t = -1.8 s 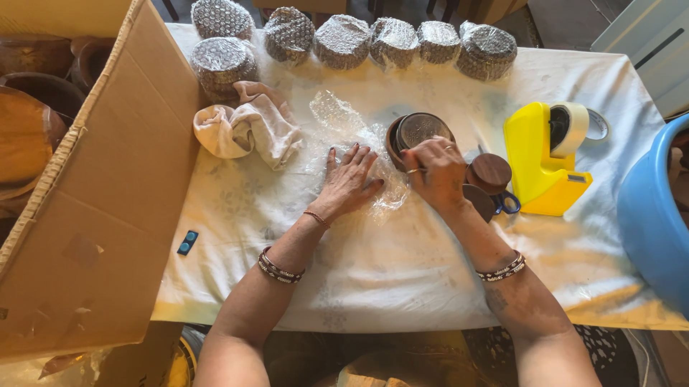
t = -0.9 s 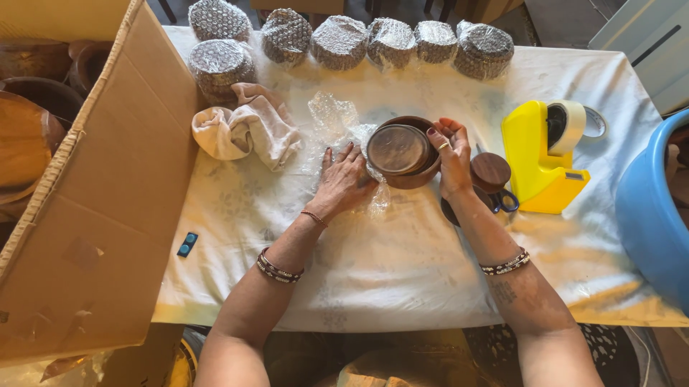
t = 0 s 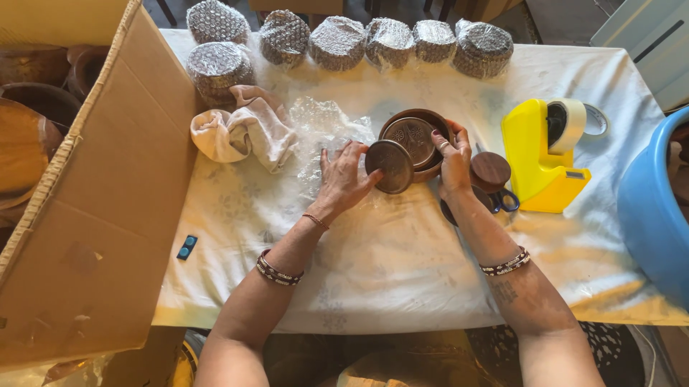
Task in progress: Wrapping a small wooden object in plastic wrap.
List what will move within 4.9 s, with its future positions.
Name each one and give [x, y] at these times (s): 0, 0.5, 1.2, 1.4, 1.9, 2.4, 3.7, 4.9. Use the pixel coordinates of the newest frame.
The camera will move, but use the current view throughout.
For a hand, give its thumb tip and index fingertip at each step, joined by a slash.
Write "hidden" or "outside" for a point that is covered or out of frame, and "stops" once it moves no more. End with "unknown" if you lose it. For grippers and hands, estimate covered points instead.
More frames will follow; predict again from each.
round wooden coaster holder: [416, 145] [397, 150] [406, 145] [421, 135] [398, 147] [432, 131] [439, 127] [387, 163]
round wooden coaster: [389, 167] [386, 153] [406, 144] [421, 135] [407, 146] [433, 127] [436, 125] hidden
clear bubble wrap sheet: [332, 148] [326, 149] [327, 154] [339, 152] [355, 152] [377, 157] [373, 153] [387, 164]
left hand: [380, 174]/[365, 147] [377, 159]/[358, 147] [372, 155]/[345, 128] [367, 179]/[371, 156] [364, 194]/[401, 179] [393, 195]/[397, 180] [386, 198]/[405, 192] [355, 151]/[361, 143]
right hand: [437, 132]/[442, 121] [406, 150]/[418, 120] [414, 144]/[432, 118] [430, 138]/[453, 116] [422, 146]/[429, 122] [439, 129]/[467, 114] [439, 129]/[474, 107] [376, 201]/[375, 169]

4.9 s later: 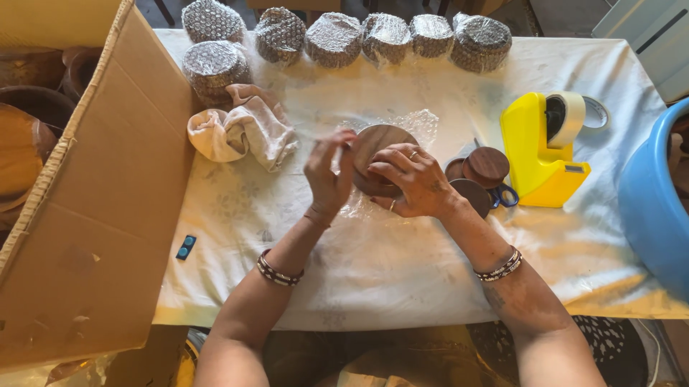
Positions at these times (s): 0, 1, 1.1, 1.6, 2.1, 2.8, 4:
clear bubble wrap sheet: [384, 161] [378, 168] [378, 167] [371, 167] [364, 164] [377, 152] [382, 155]
left hand: [352, 149]/[358, 141] [350, 142]/[347, 140] [350, 142]/[347, 145] [322, 129]/[326, 136] [314, 126]/[316, 129] [363, 150]/[364, 141] [371, 161]/[361, 143]
right hand: [374, 198]/[372, 167] [366, 197]/[368, 154] [365, 198]/[363, 156] [369, 200]/[358, 164] [371, 201]/[353, 171] [379, 193]/[362, 165] [439, 132]/[439, 138]

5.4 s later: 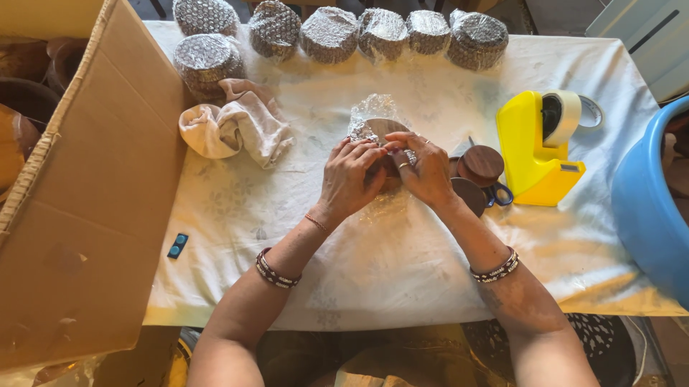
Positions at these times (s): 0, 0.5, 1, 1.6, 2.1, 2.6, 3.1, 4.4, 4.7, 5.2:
clear bubble wrap sheet: [378, 146] [378, 147] [378, 148] [379, 148] [377, 148] [380, 150] [376, 148] [370, 158] stops
left hand: [381, 171]/[384, 150] [382, 173]/[383, 156] [359, 160]/[366, 145] [368, 161]/[370, 150] [367, 159]/[366, 142] [376, 153]/[375, 150] [385, 157]/[370, 123] [346, 211]/[345, 203] [366, 217]/[364, 200] [372, 222]/[370, 218]
right hand: [396, 155]/[391, 136] [395, 157]/[380, 141] [401, 165]/[380, 152] [408, 143]/[418, 140] [408, 148]/[407, 144] [397, 148]/[398, 145] [395, 165]/[382, 148] [392, 161]/[380, 157] stops

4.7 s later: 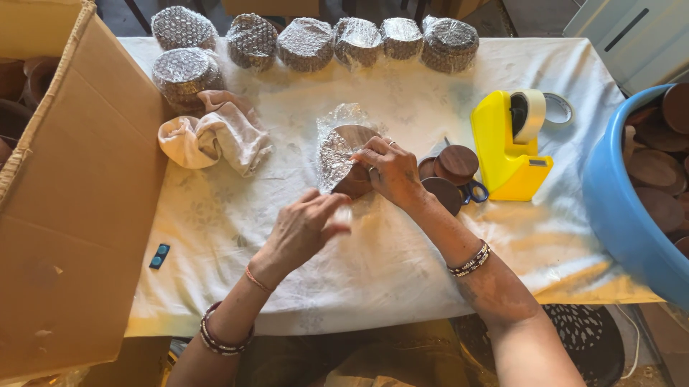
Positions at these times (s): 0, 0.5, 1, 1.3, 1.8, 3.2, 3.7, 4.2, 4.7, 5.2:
left hand: [345, 215]/[342, 198] [351, 220]/[349, 216] [351, 146]/[346, 131] [350, 147]/[342, 125] [347, 147]/[339, 132] [328, 114]/[324, 114] [361, 116]/[352, 112] [353, 136]/[358, 132] [348, 163]/[359, 142] [353, 162]/[357, 148]
right hand: [373, 164]/[356, 157] [374, 163]/[358, 155] [375, 166]/[362, 155] [374, 157]/[365, 150] [395, 142]/[394, 136] [347, 171]/[357, 158] [345, 173]/[356, 156] [344, 173]/[353, 156] [350, 171]/[357, 152] [378, 156]/[380, 144]

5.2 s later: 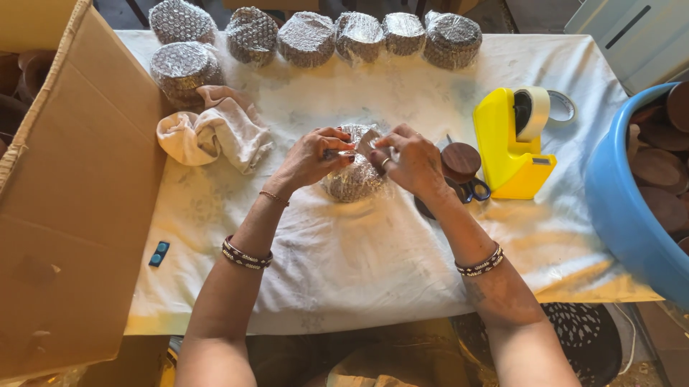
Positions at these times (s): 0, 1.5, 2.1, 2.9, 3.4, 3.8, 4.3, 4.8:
left hand: [349, 162]/[354, 149] [360, 155]/[360, 147] [350, 152]/[354, 151] [349, 171]/[344, 159] [350, 167]/[357, 138] [336, 134]/[330, 130] [337, 149]/[344, 128] [336, 153]/[331, 145]

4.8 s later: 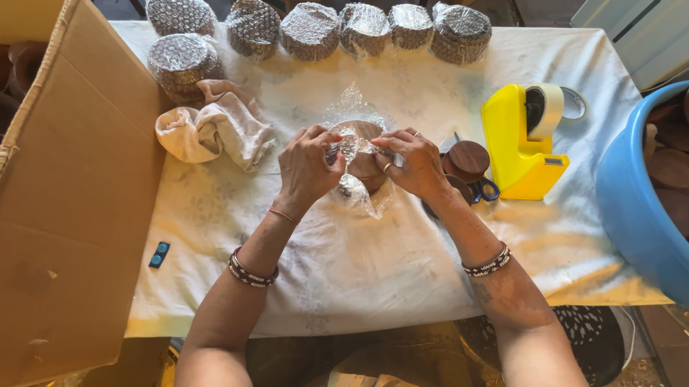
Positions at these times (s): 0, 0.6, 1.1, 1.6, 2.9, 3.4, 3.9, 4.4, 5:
left hand: [341, 152]/[336, 145] [346, 147]/[345, 144] [347, 145]/[350, 141] [350, 149]/[342, 143] [313, 127]/[290, 104] [315, 118]/[312, 121] [343, 134]/[331, 103] [348, 147]/[349, 141] [349, 156]/[353, 138]
right hand: [378, 159]/[375, 142] [375, 146]/[376, 145] [378, 142]/[377, 140] [386, 139]/[384, 133] [361, 170]/[363, 156] [364, 173]/[361, 155] [362, 174]/[359, 155] [362, 172]/[357, 156] [368, 170]/[356, 151]

